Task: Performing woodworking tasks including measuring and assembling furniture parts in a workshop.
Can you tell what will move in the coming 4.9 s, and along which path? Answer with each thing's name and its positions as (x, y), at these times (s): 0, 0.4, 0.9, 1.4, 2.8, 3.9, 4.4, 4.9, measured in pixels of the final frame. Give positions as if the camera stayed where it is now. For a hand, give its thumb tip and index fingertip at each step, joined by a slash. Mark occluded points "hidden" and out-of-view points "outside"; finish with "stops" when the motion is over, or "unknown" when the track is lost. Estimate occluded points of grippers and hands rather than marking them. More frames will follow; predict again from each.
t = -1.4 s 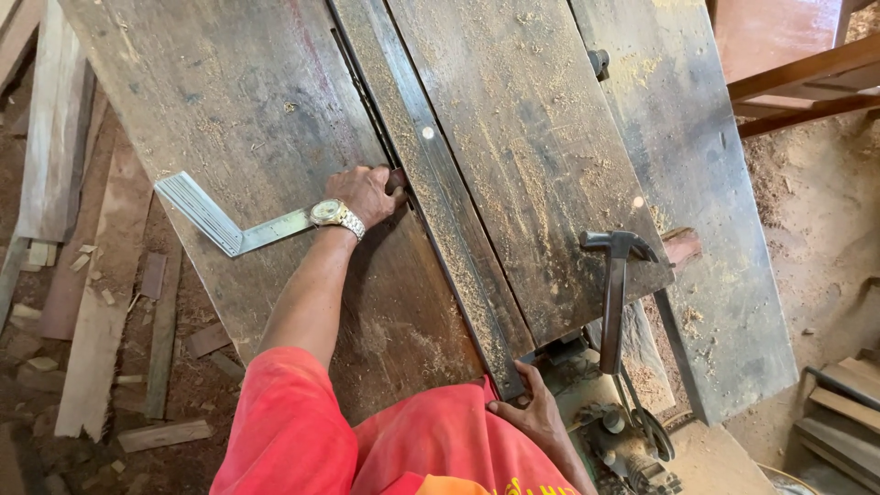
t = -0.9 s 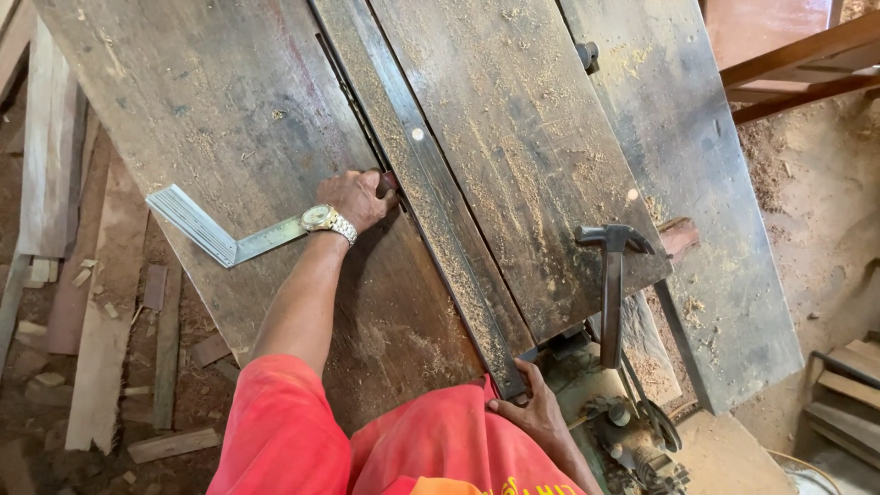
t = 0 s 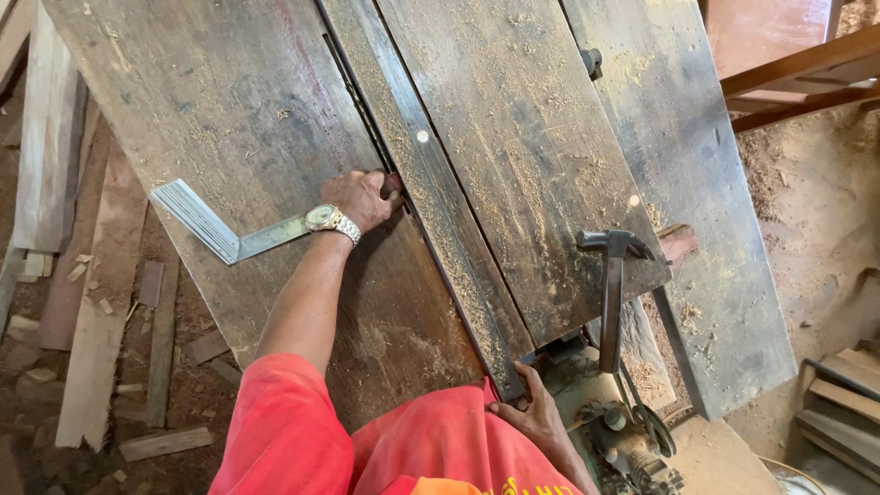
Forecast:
metal try square: (260, 239) (259, 239) (261, 238) (260, 245) (216, 132) stops
long wooden saw fence: (435, 197) (436, 195) (438, 199) (439, 201) hidden (419, 146) stops
left hand: (394, 197)/(374, 201) (397, 196)/(373, 203) (394, 196)/(370, 206) (385, 197)/(368, 204) (350, 94)/(333, 95) (358, 93)/(335, 95) stops

